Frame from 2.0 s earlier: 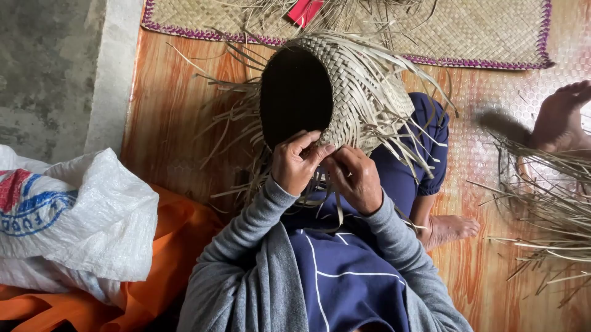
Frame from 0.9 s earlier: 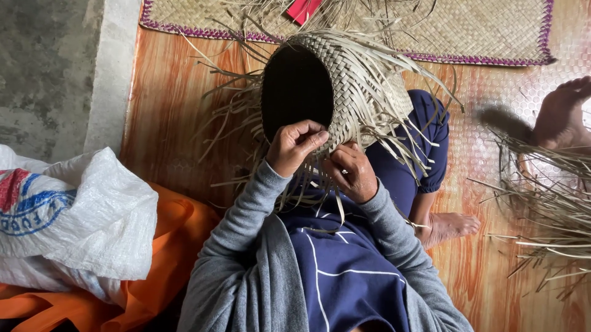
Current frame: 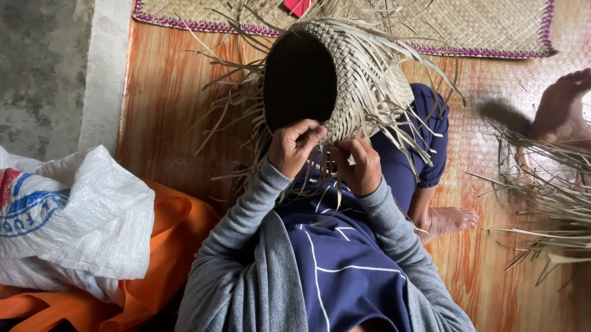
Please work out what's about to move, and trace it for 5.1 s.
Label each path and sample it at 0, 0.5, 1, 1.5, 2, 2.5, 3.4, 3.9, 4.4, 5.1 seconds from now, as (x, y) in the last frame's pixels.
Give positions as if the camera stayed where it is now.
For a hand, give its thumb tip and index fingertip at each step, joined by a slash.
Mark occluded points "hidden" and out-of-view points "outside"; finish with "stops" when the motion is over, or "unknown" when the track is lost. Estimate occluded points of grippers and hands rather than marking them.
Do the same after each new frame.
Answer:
left hand: (325, 129)/(325, 134) (335, 142)/(325, 129) (332, 139)/(322, 126) (323, 125)/(324, 123) (337, 142)/(334, 118) (333, 139)/(326, 121) (315, 109)/(319, 115) (329, 140)/(320, 119) (330, 139)/(320, 123) (324, 115)/(319, 132)
right hand: (329, 148)/(336, 148) (332, 153)/(335, 151) (323, 158)/(331, 163) (335, 147)/(339, 149) (324, 151)/(332, 152) (319, 158)/(330, 163) (333, 140)/(330, 142) (318, 151)/(325, 151) (317, 156)/(327, 159) (323, 152)/(331, 155)

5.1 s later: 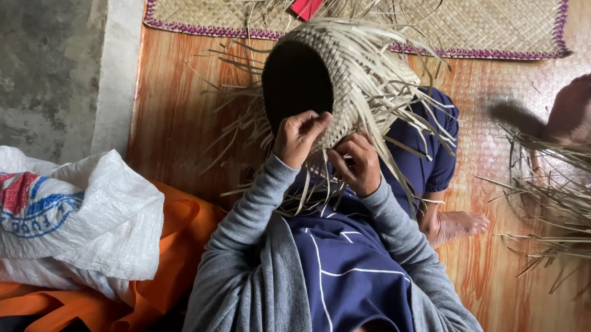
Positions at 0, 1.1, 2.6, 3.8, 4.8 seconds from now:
woven straw basket: (336, 85) (340, 84) (352, 77) stops
left hand: (329, 117)/(323, 134) (339, 141)/(331, 132) (344, 135)/(335, 126) (342, 124)/(335, 128) (326, 122)/(332, 129)

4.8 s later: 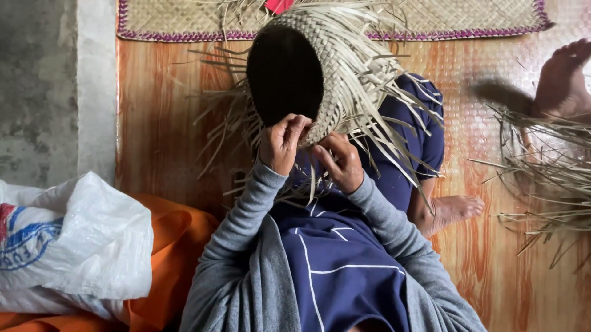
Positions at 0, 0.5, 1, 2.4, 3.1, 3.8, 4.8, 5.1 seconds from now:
left hand: (303, 118)/(311, 124) (321, 137)/(312, 138) (318, 134)/(312, 133) (321, 140)/(314, 135) (328, 143)/(316, 132) (320, 131)/(315, 134) (320, 139)/(313, 119) (318, 135)/(309, 118)
right hand: (315, 149)/(318, 155) (308, 158)/(319, 163) (311, 160)/(319, 164) (324, 152)/(333, 153) (320, 159)/(326, 166) (321, 158)/(326, 163) (316, 149)/(321, 156) (309, 157)/(318, 161)

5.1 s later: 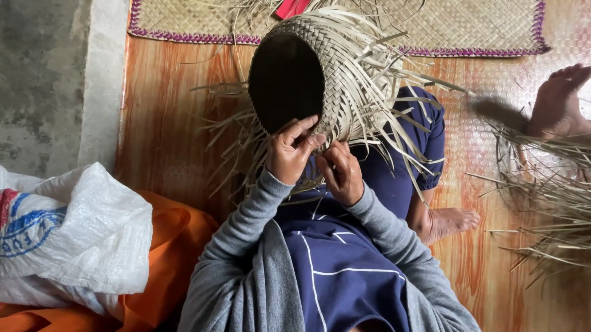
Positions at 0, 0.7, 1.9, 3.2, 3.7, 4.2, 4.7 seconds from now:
left hand: (326, 137)/(318, 120) (317, 117)/(319, 128) (332, 146)/(325, 133) (318, 128)/(323, 131) (327, 139)/(324, 138) (339, 150)/(328, 147) (332, 145)/(322, 147)
right hand: (315, 158)/(323, 163) (324, 154)/(327, 159) (323, 164)/(327, 169) (321, 157)/(325, 160) (336, 147)/(336, 147) (331, 160)/(335, 166) (328, 163)/(332, 170)

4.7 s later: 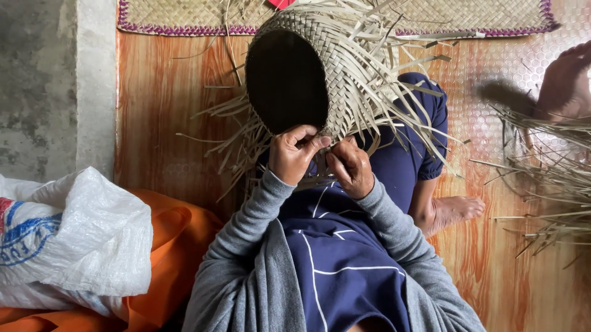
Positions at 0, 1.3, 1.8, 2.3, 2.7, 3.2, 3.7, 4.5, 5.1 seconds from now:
left hand: (330, 138)/(320, 140) (330, 141)/(312, 144) (337, 146)/(328, 144) (340, 148)/(331, 150) (330, 137)/(330, 141) (332, 137)/(330, 138) (340, 144)/(330, 139) (331, 132)/(325, 140) (322, 134)/(318, 132)
right hand: (327, 156)/(332, 164) (333, 149)/(333, 149) (329, 157)/(339, 154) (325, 162)/(338, 157) (332, 158)/(338, 152) (340, 154)/(343, 151) (331, 154)/(339, 157) (326, 162)/(331, 167) (330, 147)/(329, 147)

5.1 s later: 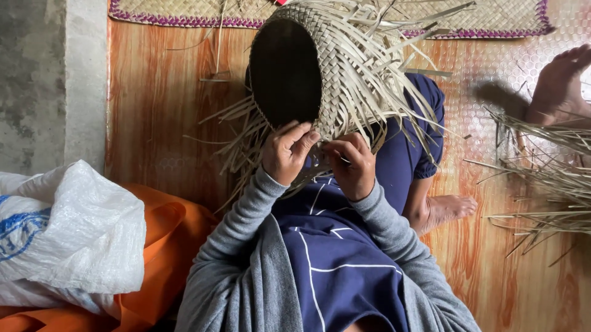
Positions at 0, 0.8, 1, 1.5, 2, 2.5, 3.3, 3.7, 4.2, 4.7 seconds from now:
woven straw basket: (326, 70) (326, 76) (325, 76) (325, 76) (326, 74) (328, 74) (335, 73) (332, 73) (329, 80) (329, 85)
left hand: (319, 133)/(316, 131) (330, 141)/(323, 129) (328, 138)/(323, 129) (320, 119)/(318, 137) (330, 142)/(322, 128) (331, 139)/(324, 127) (326, 139)/(325, 124) (335, 139)/(327, 114) (339, 149)/(330, 131) (328, 144)/(321, 133)
right hand: (327, 146)/(326, 147) (323, 156)/(331, 167) (325, 159)/(332, 168) (325, 158)/(331, 162) (324, 155)/(329, 156) (319, 159)/(327, 166) (331, 151)/(337, 156) (337, 150)/(338, 149) (327, 158)/(335, 167) (323, 165)/(332, 173)

